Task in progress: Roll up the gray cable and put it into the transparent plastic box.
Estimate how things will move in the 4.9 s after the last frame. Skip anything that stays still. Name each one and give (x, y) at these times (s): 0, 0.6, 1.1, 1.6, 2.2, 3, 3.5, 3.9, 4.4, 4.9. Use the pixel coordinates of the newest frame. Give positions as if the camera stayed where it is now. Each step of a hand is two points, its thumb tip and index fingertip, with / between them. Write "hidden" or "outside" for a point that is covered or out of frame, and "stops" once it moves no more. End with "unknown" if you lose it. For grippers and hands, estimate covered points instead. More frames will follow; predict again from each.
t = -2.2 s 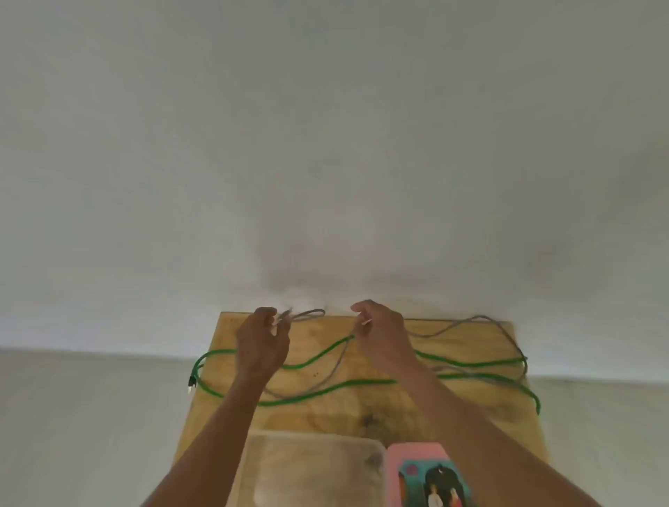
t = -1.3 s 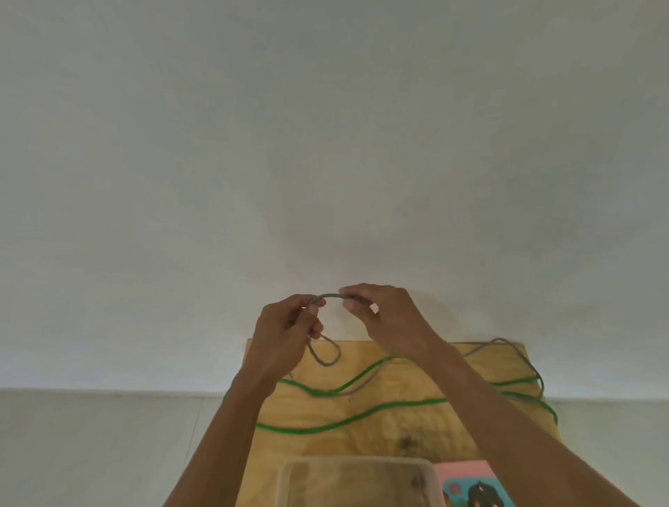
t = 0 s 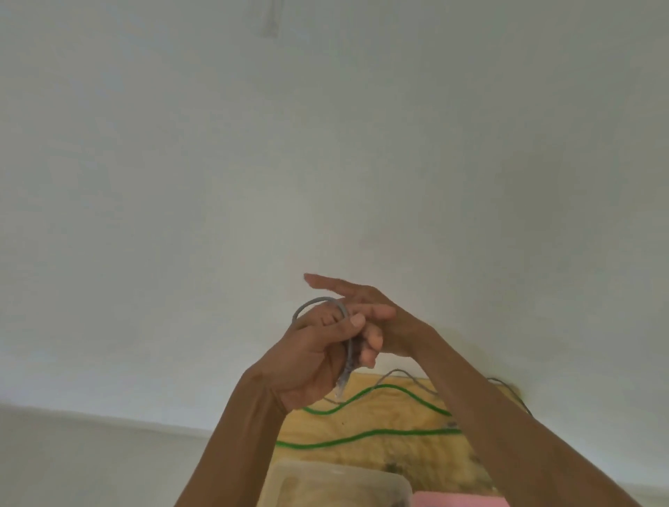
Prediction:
gray cable: (343, 312) (300, 310) (311, 327) (329, 314) (316, 297) (316, 267) (350, 304) (319, 282) (339, 313) (333, 284)
left hand: (367, 318)/(392, 317) (306, 313)/(327, 326) (306, 278)/(320, 281) (328, 279)/(353, 322) (326, 274)/(333, 284) (335, 269)/(340, 285) (352, 267)/(377, 306) (328, 255)/(342, 277) (342, 264)/(367, 314) (329, 246)/(356, 261)
right hand: (334, 308)/(311, 291) (292, 295)/(290, 291) (317, 335)/(310, 327) (336, 283)/(335, 271) (339, 328)/(330, 318) (338, 327)/(330, 319) (348, 273)/(345, 277) (341, 324)/(334, 313) (345, 273)/(349, 270) (340, 322)/(329, 321)

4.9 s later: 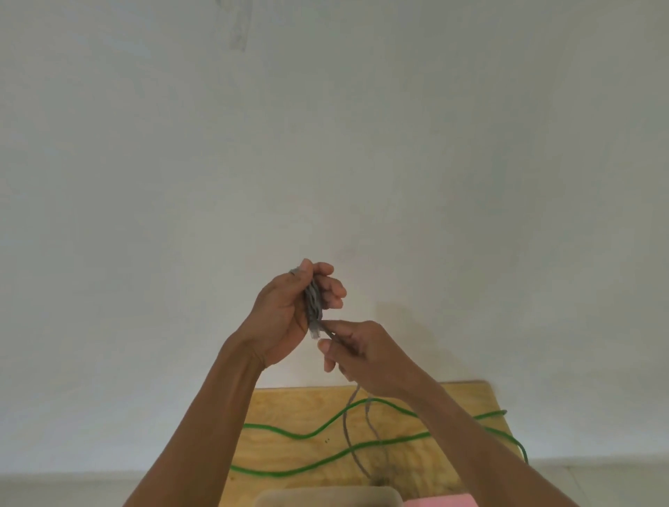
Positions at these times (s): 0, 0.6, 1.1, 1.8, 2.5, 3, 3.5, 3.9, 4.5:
gray cable: (314, 301) (306, 309) (329, 333) (316, 296) (332, 299) (328, 322) (324, 312) (339, 297) (344, 300)
left hand: (308, 261)/(336, 275) (305, 269)/(328, 286) (311, 278)/(357, 332) (321, 267)/(337, 283) (329, 258)/(358, 286) (330, 282)/(342, 334) (321, 263)/(336, 332) (325, 251)/(334, 308) (319, 267)/(327, 292)
right hand: (323, 339)/(311, 339) (326, 343)/(307, 340) (323, 300)/(335, 289) (333, 332)/(323, 329) (332, 311)/(334, 332) (342, 306)/(336, 306) (338, 283)/(335, 293) (342, 269)/(341, 277) (342, 269)/(340, 274)

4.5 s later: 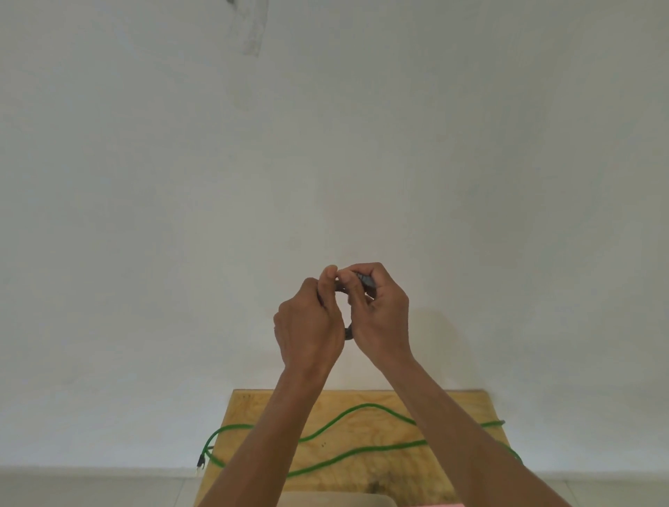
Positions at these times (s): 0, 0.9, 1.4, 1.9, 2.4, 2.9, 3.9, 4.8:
gray cable: (347, 303) (341, 318) (326, 312) (329, 316) (329, 322) (328, 333) (321, 361) outside
left hand: (324, 270)/(330, 295) (322, 273)/(318, 308) (308, 267)/(301, 312) (314, 271)/(306, 316) (317, 272)/(313, 319) (313, 285)/(322, 322) (290, 325)/(315, 343) (243, 488)/(259, 483)
right hand: (346, 273)/(343, 278) (340, 304)/(332, 305) (325, 325)/(318, 298) (326, 329)/(321, 294) (335, 317)/(331, 302) (335, 322)/(336, 317) (328, 348)/(332, 332) outside

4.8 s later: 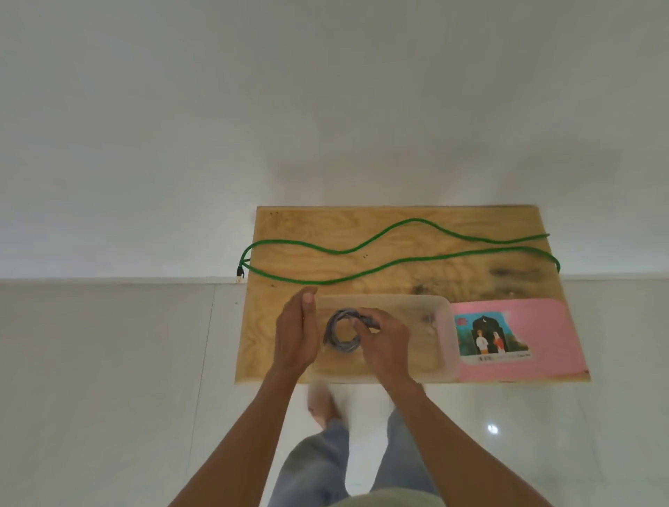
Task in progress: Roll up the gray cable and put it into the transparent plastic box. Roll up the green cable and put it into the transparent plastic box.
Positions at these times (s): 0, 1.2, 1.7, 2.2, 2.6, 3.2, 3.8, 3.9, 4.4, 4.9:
gray cable: (346, 330) (331, 325) (332, 325) (332, 325) (332, 325) (332, 325) (332, 325) (332, 325) hidden hidden
green cable: (389, 228) (389, 228) (389, 228) (389, 228) (383, 233) (334, 124) (361, 107) (398, 111) (511, 35) (475, 89)
left hand: (305, 293)/(316, 288) (304, 301)/(310, 289) (314, 261)/(308, 248) (380, 238)/(372, 225) (383, 224)/(384, 226) (304, 144)/(306, 178) outside/(384, 35) (434, 64)/(447, 110) (557, 64)/(548, 111) outside
right hand: (351, 321)/(355, 312) (342, 328)/(364, 303) (397, 280)/(401, 267) (431, 230)/(426, 215) (408, 229)/(399, 212) (378, 118)/(379, 103) (378, 146)/(374, 152) (420, 92)/(420, 105) outside outside/(530, 34)

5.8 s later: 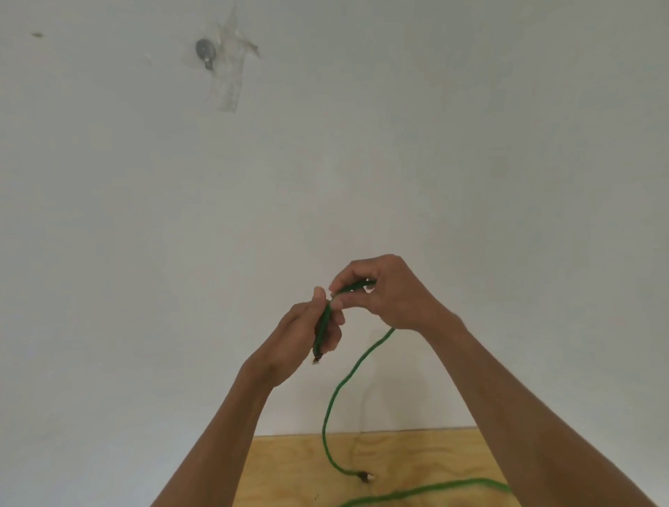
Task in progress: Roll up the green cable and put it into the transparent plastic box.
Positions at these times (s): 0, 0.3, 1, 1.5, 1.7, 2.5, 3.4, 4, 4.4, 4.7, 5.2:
green cable: (332, 305) (341, 314) (312, 288) (322, 330) (335, 335) (291, 300) (328, 300) (307, 311) (332, 337) (336, 333) (334, 323)
left hand: (323, 289)/(342, 328) (344, 282)/(361, 311) (316, 258)/(330, 263) (323, 298)/(343, 338) (339, 298)/(358, 330) (298, 272)/(310, 283) (331, 265)/(343, 286) (329, 301)/(321, 334) (319, 291)/(343, 358) (334, 285)/(349, 352) (313, 283)/(351, 341)
right hand: (333, 302)/(334, 293) (339, 278)/(333, 280) (328, 335)/(324, 336) (332, 310)/(333, 295) (336, 295)/(334, 288) (318, 344)/(309, 334) (338, 342)/(327, 353) (328, 334)/(324, 326) (330, 306)/(330, 318) (339, 299)/(337, 314) (334, 286)/(334, 304)

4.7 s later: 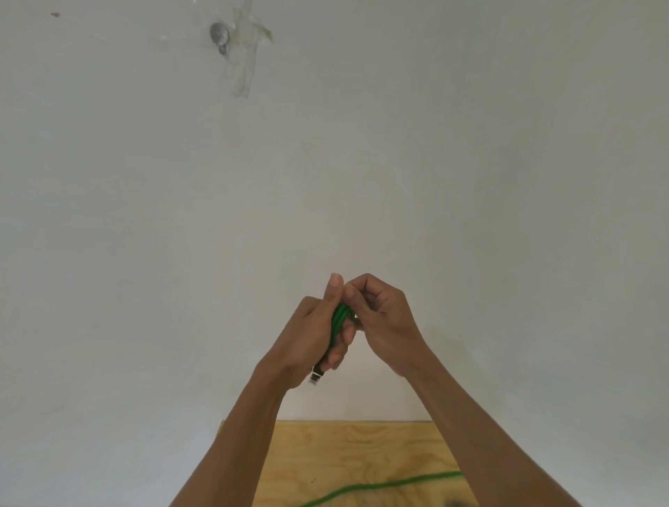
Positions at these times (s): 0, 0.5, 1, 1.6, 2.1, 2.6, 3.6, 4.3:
green cable: (339, 320) (338, 310) (333, 314) (335, 321) (311, 316) (317, 322) (324, 348) (334, 367)
left hand: (338, 273)/(351, 340) (318, 270)/(353, 328) (305, 278)/(354, 328) (307, 281)/(322, 325) (290, 283)/(297, 323) (294, 288)/(301, 324) (334, 327)/(331, 335) (330, 327)/(329, 358)
right hand: (343, 288)/(340, 302) (339, 275)/(338, 293) (333, 279)/(334, 298) (330, 284)/(326, 293) (314, 314)/(323, 306) (314, 316)/(315, 320) (346, 337)/(332, 341) (331, 361)/(339, 365)

